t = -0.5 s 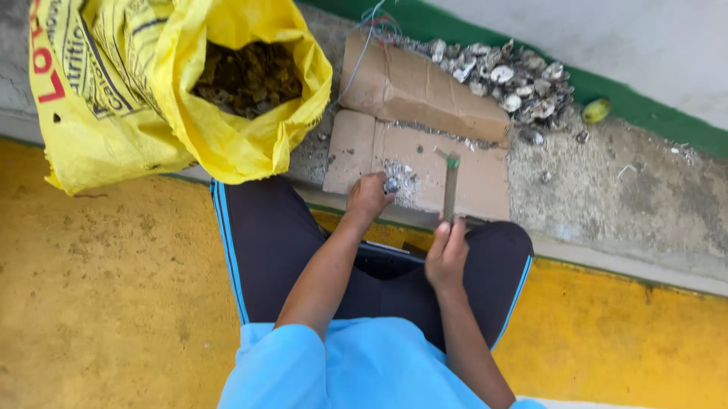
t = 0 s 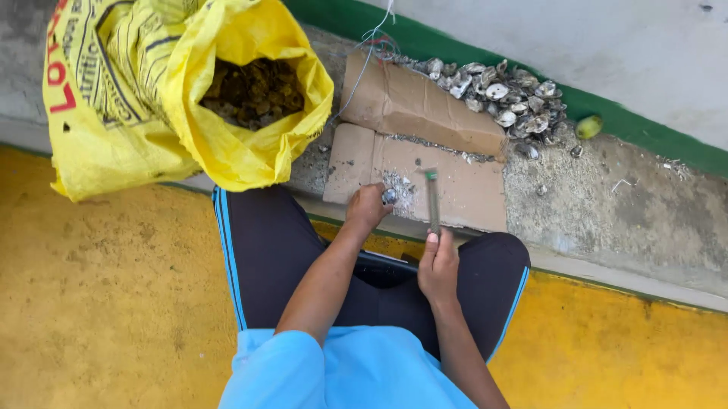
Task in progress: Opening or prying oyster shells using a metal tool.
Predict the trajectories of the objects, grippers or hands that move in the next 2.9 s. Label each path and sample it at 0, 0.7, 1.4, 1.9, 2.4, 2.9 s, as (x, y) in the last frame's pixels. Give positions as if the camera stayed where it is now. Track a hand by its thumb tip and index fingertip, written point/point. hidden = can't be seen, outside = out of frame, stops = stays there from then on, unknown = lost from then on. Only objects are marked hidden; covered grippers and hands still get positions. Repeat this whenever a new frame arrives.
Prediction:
small gray oyster shell: (389, 197) (406, 174) (425, 188) (421, 187) stops
metal pick hammer with green binding: (433, 204) (507, 241) (465, 230) (460, 224) (455, 229) (449, 231)
left hand: (391, 209)/(385, 192) (393, 169)/(406, 187) (414, 191)/(423, 198) (412, 189)/(423, 197) (416, 196)/(421, 203) (412, 200)/(420, 197)
right hand: (427, 229)/(428, 226) (501, 274)/(489, 270) (467, 264)/(456, 257) (460, 258)/(453, 254) (456, 263)/(447, 261) (451, 263)/(441, 265)

